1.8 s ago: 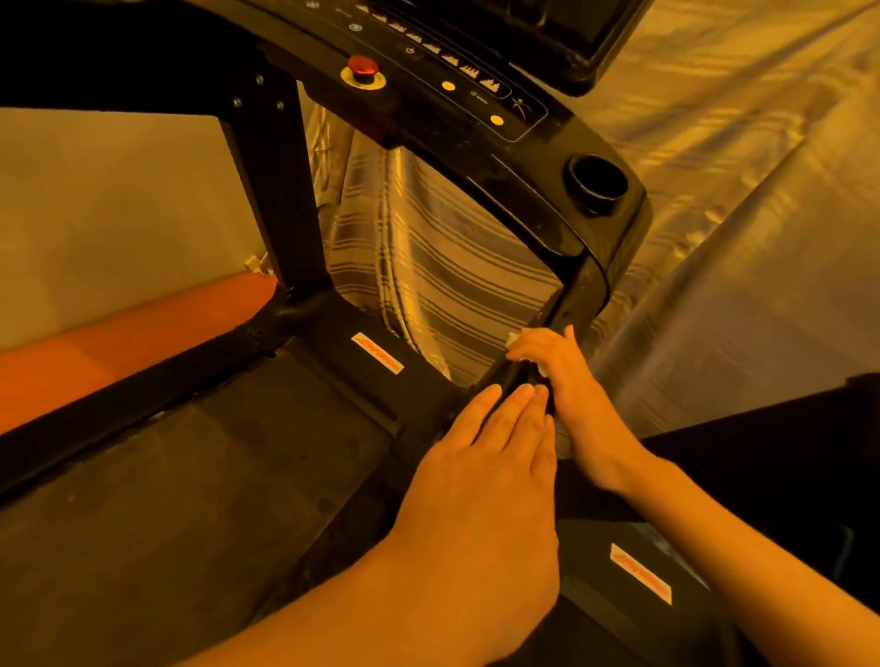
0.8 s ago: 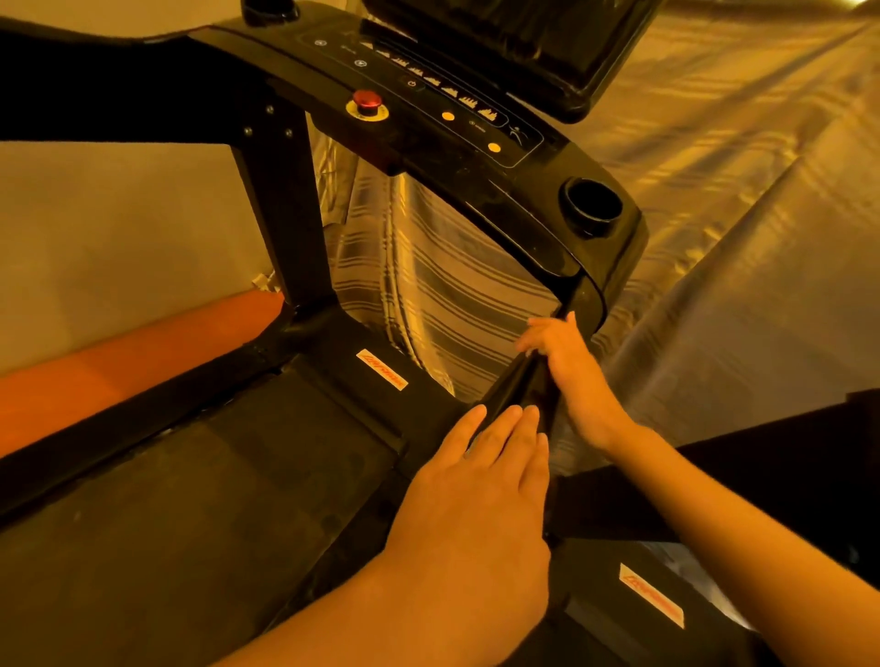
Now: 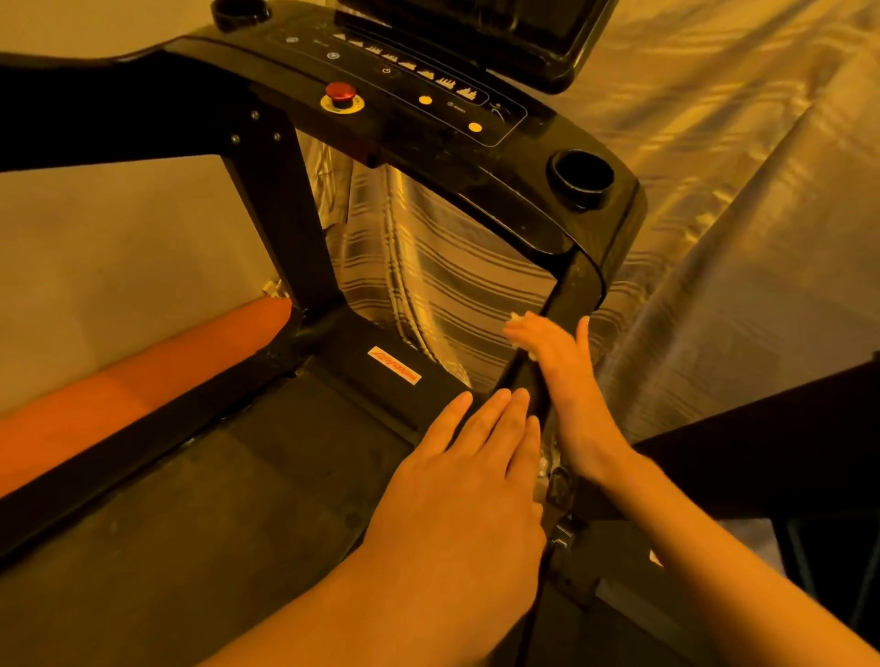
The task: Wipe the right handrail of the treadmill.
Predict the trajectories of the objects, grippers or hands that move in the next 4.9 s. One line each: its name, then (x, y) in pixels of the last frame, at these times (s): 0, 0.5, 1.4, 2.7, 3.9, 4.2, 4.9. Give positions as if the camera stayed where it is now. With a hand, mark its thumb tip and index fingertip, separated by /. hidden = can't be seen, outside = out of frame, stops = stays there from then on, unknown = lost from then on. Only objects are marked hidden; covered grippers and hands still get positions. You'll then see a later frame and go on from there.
crumpled white wipe: (523, 330) (498, 357) (554, 355) (579, 331) (551, 310) (544, 305) (560, 277)
left hand: (550, 484)/(544, 389) (545, 514)/(554, 392) (565, 476)/(570, 384) (534, 453)/(524, 390) (563, 442)/(561, 353) (568, 444)/(564, 350) (554, 446)/(525, 398)
right hand: (539, 358)/(513, 324) (504, 378)/(481, 379) (562, 407)/(549, 354) (563, 351)/(584, 323) (530, 327)/(515, 341) (530, 297)/(527, 315) (560, 295)/(564, 266)

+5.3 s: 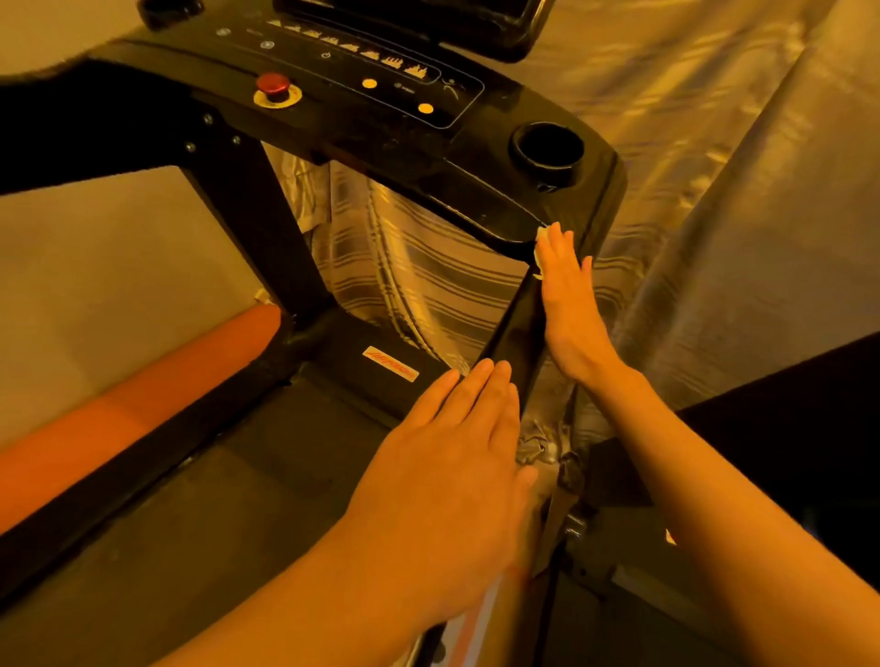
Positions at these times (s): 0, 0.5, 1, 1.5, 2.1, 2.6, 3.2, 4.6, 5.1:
crumpled white wipe: (540, 248) (546, 272) (562, 300) (569, 329) (571, 266) (579, 322) (579, 316) (566, 329) (560, 352)
left hand: (527, 462)/(497, 387) (515, 469)/(485, 410) (585, 443)/(572, 355) (583, 427)/(559, 354) (600, 418)/(595, 339) (604, 410)/(590, 324) (586, 400)/(573, 324) (572, 398)/(574, 327) (548, 400)/(550, 335)
right hand: (536, 266)/(546, 236) (535, 310)/(553, 273) (553, 341)/(540, 298) (549, 377)/(545, 326) (569, 302)/(543, 267) (560, 352)/(564, 321) (562, 332)/(567, 307) (558, 344)/(563, 324) (545, 362)/(555, 347)

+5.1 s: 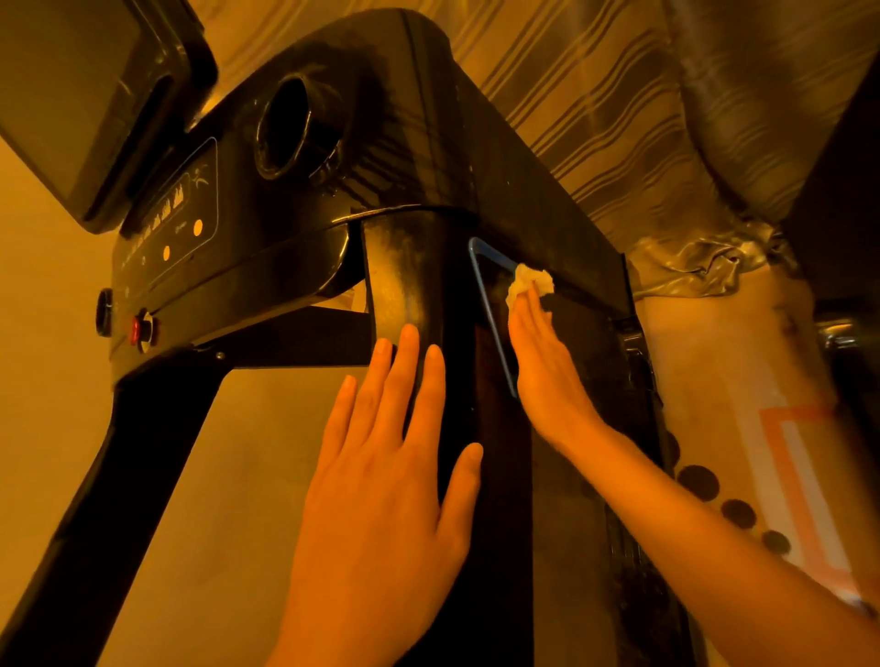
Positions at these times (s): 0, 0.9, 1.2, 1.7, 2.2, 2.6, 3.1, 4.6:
crumpled white wipe: (529, 286) (530, 377) (523, 305) (511, 337) (498, 293) (478, 322) (471, 269) (523, 282)
left hand: (477, 438)/(436, 345) (472, 436)/(434, 348) (468, 432)/(437, 345) (467, 436)/(438, 349) (470, 429)/(440, 344) (471, 418)/(441, 336) (470, 412)/(442, 330) (464, 434)/(436, 338)
right hand: (517, 319)/(524, 280) (520, 434)/(517, 374) (511, 351)/(509, 303) (507, 393)/(499, 332) (485, 345)/(484, 287) (474, 379)/(465, 313) (461, 321)/(458, 265) (507, 316)/(508, 277)

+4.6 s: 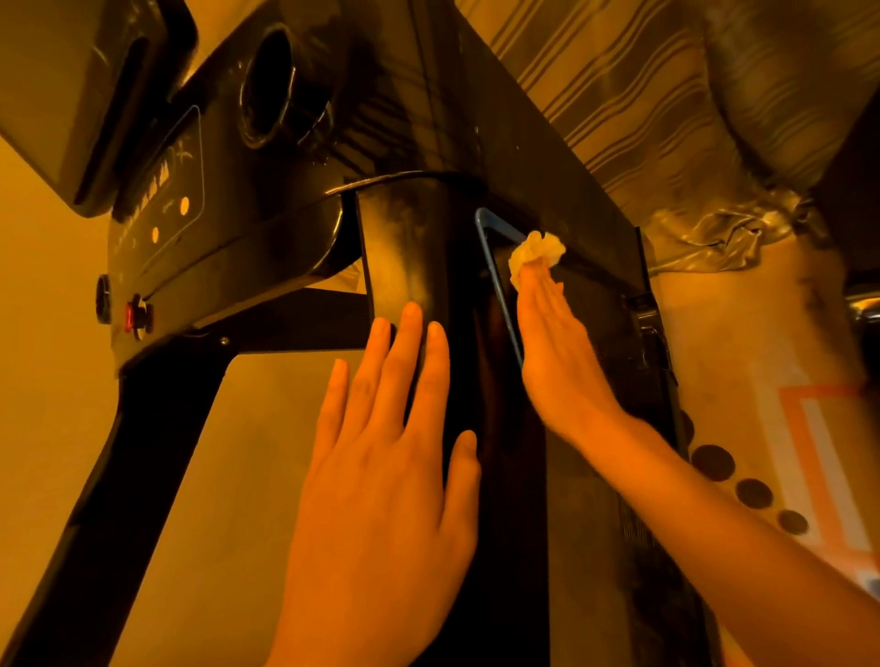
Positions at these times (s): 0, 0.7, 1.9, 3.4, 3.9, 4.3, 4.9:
crumpled white wipe: (535, 257) (546, 280) (524, 471) (506, 375) (510, 466) (475, 228) (478, 367)
left hand: (472, 428)/(440, 321) (477, 426)/(441, 321) (471, 427)/(437, 299) (472, 409)/(433, 301) outside/(393, 496) outside/(405, 491) outside/(401, 473)
right hand: (517, 296)/(519, 252) (536, 304)/(537, 267) (517, 566)/(509, 455) (502, 447)/(495, 366) (489, 562)/(490, 436) (462, 285)/(463, 218) (457, 459)/(459, 362)

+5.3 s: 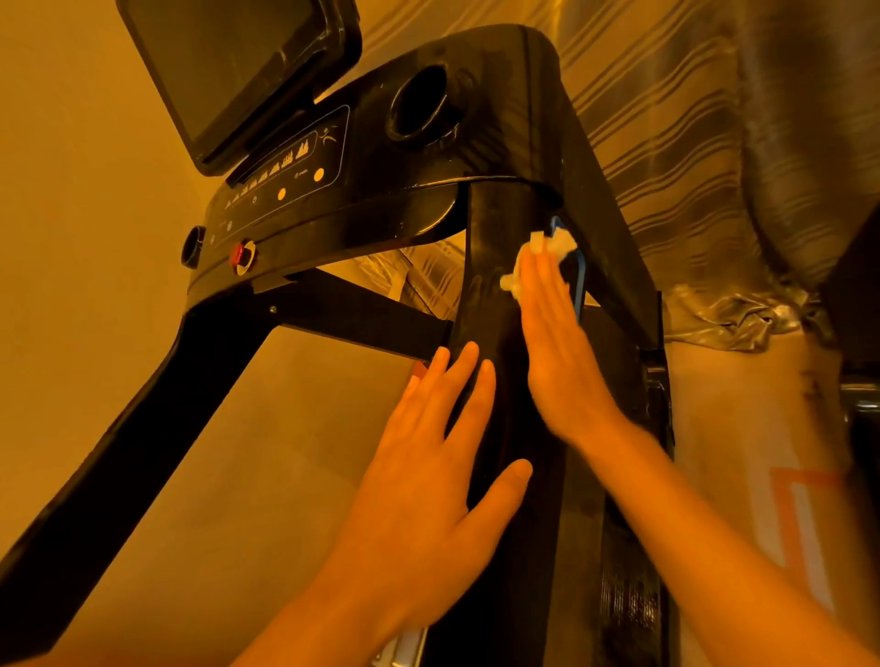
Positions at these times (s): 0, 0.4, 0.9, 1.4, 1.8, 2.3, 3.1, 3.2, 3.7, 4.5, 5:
crumpled white wipe: (540, 254) (528, 247) (547, 248) (564, 323) (578, 375) (560, 403) (468, 244) (466, 280) (473, 312) (497, 276) (504, 296)
left hand: (533, 457)/(502, 340) (527, 460)/(499, 339) (503, 471)/(496, 347) (507, 468)/(497, 349) (503, 466)/(494, 354) (508, 467)/(497, 349) (503, 468)/(492, 345) (506, 473)/(493, 357) (502, 465)/(487, 343) (512, 444)/(487, 331) (513, 663)/(451, 480)
right hand: (525, 302)/(529, 249) (527, 290)/(522, 239) (538, 287)/(542, 242) (546, 367)/(554, 312) (553, 411)/(569, 363) (542, 453)/(547, 396) (482, 286)/(454, 249) (479, 335)/(451, 296) (492, 374)/(459, 319) (508, 328)/(483, 279) (509, 343)/(492, 288)

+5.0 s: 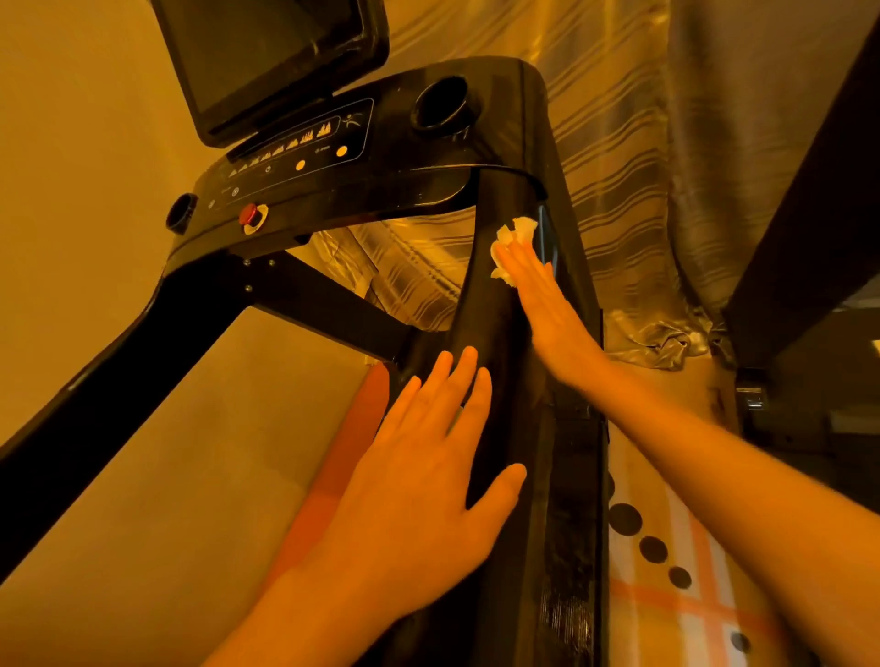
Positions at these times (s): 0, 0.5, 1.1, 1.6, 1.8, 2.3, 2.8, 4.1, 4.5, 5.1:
crumpled white wipe: (513, 246) (500, 237) (474, 321) (519, 323) (526, 343) (524, 409) (526, 395) (539, 334) (540, 295) (545, 342)
left hand: (538, 448)/(496, 335) (522, 460)/(486, 339) (525, 474)/(493, 348) (531, 473)/(501, 349) (528, 463)/(502, 349) (518, 460)/(507, 351) (516, 455)/(505, 353) (515, 454)/(506, 347) (513, 453)/(506, 350) (516, 447)/(510, 350)
right hand: (515, 281)/(502, 242) (499, 267)/(486, 244) (499, 377)/(463, 335) (509, 374)/(508, 321) (520, 385)/(516, 332) (507, 457)/(516, 396) (516, 455)/(514, 392) (519, 366)/(532, 319) (524, 316)/(536, 281) (527, 371)/(539, 326)

